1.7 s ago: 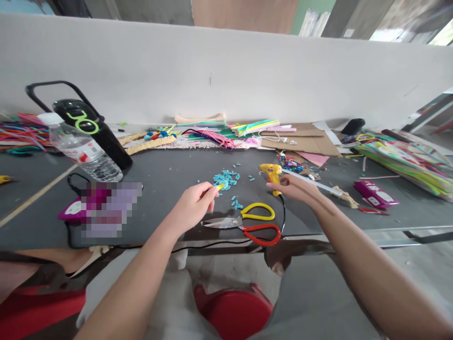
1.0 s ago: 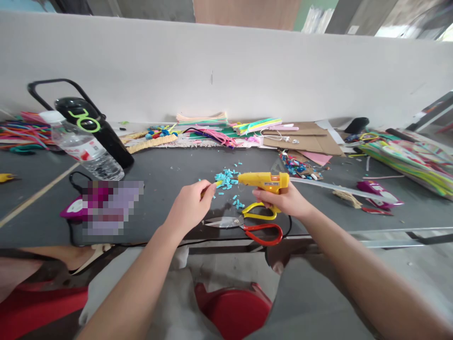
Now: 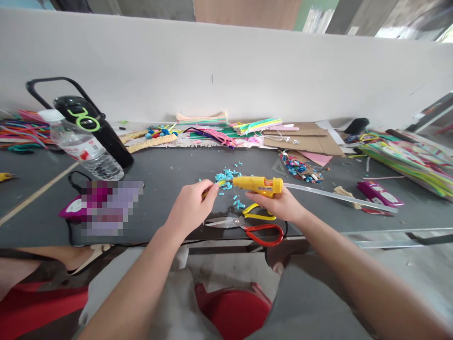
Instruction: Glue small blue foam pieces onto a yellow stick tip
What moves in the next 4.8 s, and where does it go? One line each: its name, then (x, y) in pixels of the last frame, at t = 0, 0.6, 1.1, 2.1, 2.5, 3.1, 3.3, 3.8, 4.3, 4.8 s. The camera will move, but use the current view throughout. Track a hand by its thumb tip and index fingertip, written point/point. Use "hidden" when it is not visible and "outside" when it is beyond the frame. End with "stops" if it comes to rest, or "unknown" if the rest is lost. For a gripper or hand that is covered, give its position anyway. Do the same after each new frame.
yellow hot glue gun: (261, 185) (260, 187) (262, 186) (266, 184) (277, 173) (281, 173) stops
right hand: (248, 196)/(243, 192) (247, 197)/(242, 193) (249, 197)/(244, 194) (252, 194)/(247, 191) (266, 181)/(276, 186) unknown

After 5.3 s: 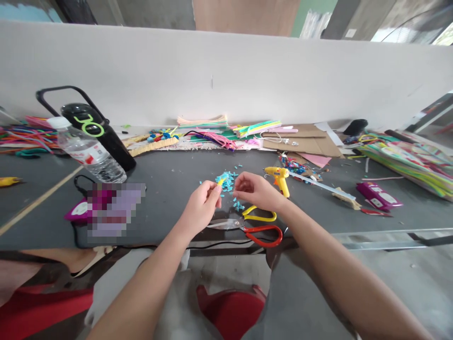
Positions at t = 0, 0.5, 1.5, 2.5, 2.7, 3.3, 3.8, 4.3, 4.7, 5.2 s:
yellow stick with blue foam tip: (220, 183) (228, 185) (226, 188) (230, 198) (231, 200) (233, 202) (231, 200) stops
small blue foam piece: (233, 192) (239, 193) hidden (245, 197) (242, 198) (240, 198) (240, 197) (238, 197) (237, 196) hidden
left hand: (222, 187)/(220, 196) (232, 189)/(232, 197) (231, 195)/(228, 210) (231, 205)/(226, 219) (233, 208)/(223, 222) (235, 209)/(222, 223) (233, 207)/(226, 221) (234, 207)/(228, 221) stops
right hand: (233, 196)/(238, 190) (240, 196)/(244, 193) (235, 200)/(233, 204) (250, 195)/(249, 199) (247, 197)/(245, 201) (245, 198)/(244, 201) (244, 199)/(244, 198) (241, 200)/(238, 197) (241, 200)/(238, 196) (243, 200)/(241, 195)

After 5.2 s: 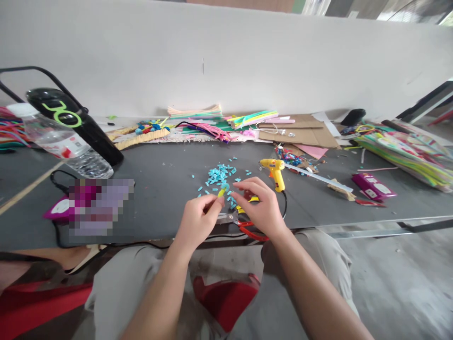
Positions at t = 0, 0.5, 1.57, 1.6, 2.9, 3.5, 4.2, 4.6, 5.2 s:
yellow hot glue gun: (275, 168) (275, 168) (275, 168) (275, 168) (275, 168) (275, 168) (275, 168) (275, 164) (253, 192)
yellow stick with blue foam tip: (221, 193) (220, 189) (226, 197) (226, 197) (165, 174) (210, 187) (215, 190) stops
left hand: (224, 199)/(220, 213) (224, 195)/(222, 209) (229, 203)/(224, 217) (229, 203)/(224, 217) (174, 179)/(181, 182) (211, 193)/(215, 202) (218, 197)/(216, 209) (214, 198)/(206, 212) (212, 197)/(206, 212)
right hand: (235, 194)/(233, 189) (249, 192)/(252, 191) (235, 197)/(236, 205) (236, 197)/(236, 205) (288, 172)/(290, 183) (249, 186)/(252, 199) (270, 181)/(280, 181) (267, 171)/(269, 174) (244, 200)/(241, 197)

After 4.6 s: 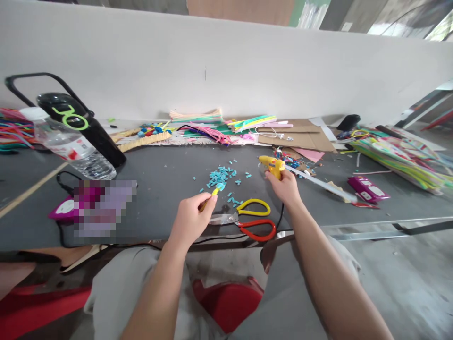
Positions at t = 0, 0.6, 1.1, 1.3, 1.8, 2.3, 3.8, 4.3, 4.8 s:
yellow hot glue gun: (274, 166) (253, 193) (250, 194) (250, 195) (251, 194) (258, 189) (269, 173) stops
yellow stick with blue foam tip: (216, 192) (213, 192) (213, 192) (213, 192) (213, 192) (212, 190) (223, 193) (228, 195) (228, 196)
left hand: (216, 199)/(208, 212) (214, 198)/(207, 212) (215, 199)/(206, 214) (214, 199)/(206, 214) (214, 200)/(207, 214) (214, 197)/(207, 212) (224, 200)/(223, 208) (227, 203)/(226, 210) (228, 203)/(227, 211)
right hand: (266, 173)/(268, 177) (244, 201)/(241, 198) (243, 203)/(237, 200) (243, 203)/(239, 202) (243, 203)/(239, 202) (249, 195)/(247, 196) (241, 201)/(239, 193) stops

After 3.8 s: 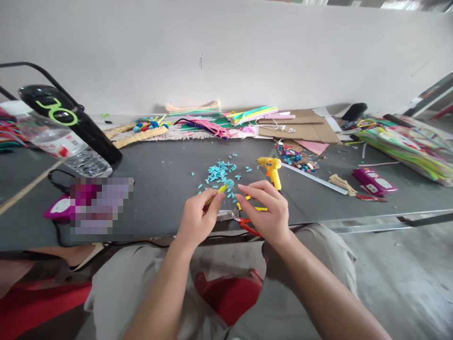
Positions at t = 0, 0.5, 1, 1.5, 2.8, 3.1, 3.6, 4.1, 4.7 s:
right hand: (241, 197)/(238, 189) (239, 194)/(237, 187) (240, 194)/(237, 188) (248, 190)/(244, 189) (238, 190)/(231, 184) (236, 191)/(235, 192) (231, 197)/(231, 199) (234, 195)/(234, 204) (244, 187)/(244, 192)

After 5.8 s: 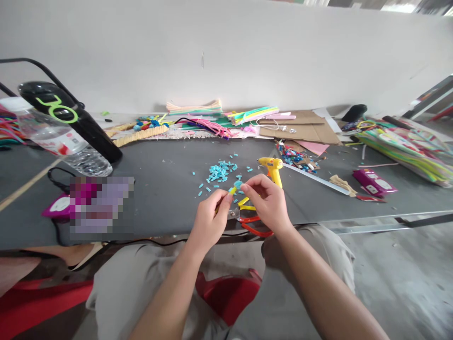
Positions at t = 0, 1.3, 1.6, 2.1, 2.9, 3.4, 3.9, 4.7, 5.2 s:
yellow stick with blue foam tip: (232, 191) (234, 195) (236, 198) (235, 198) (234, 203) (234, 204) (235, 205) (232, 197) (234, 199)
left hand: (233, 197)/(232, 207) (232, 198)/(232, 208) (234, 200)/(232, 212) (232, 200)/(232, 213) (229, 202)/(220, 220) (229, 203)/(219, 220) (230, 205)/(217, 222) (229, 200)/(228, 209) (231, 201)/(230, 212)
right hand: (243, 186)/(247, 190) (243, 197)/(241, 188) (245, 195)/(243, 192) (254, 189)/(247, 184) (247, 205)/(239, 194) (244, 212)/(239, 196) (246, 212)/(241, 197) (243, 199)/(237, 191) (243, 195)/(237, 194)

